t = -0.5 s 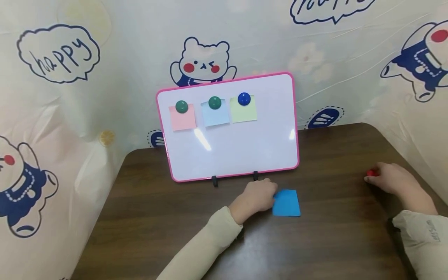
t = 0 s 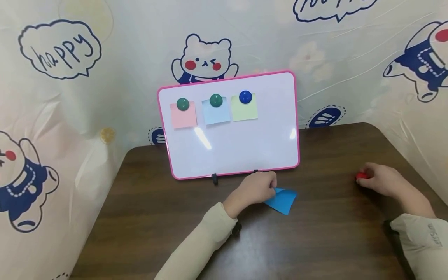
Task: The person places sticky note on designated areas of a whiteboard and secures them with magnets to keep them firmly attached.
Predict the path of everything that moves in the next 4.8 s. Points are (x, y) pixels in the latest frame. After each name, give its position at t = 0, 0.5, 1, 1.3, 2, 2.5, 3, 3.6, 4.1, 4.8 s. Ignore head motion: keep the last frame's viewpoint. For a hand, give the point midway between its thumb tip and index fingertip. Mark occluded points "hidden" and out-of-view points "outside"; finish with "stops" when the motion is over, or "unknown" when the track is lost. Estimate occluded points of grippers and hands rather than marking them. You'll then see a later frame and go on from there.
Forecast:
bright blue sticky note: (282, 201) (276, 178) (272, 167) (273, 158) (272, 140) (278, 128) (278, 111) (276, 108) (275, 107) (274, 105)
red round magnet: (362, 177) (350, 171) (343, 168) (338, 165) (325, 144) (314, 129) (296, 108) (282, 100) (280, 98) (278, 95)
left hand: (267, 188) (264, 166) (260, 155) (257, 148) (253, 131) (260, 117) (260, 105) (259, 102) (260, 98) (258, 98)
right hand: (354, 176) (340, 172) (333, 169) (327, 166) (315, 146) (304, 129) (287, 109) (273, 99) (271, 96) (269, 93)

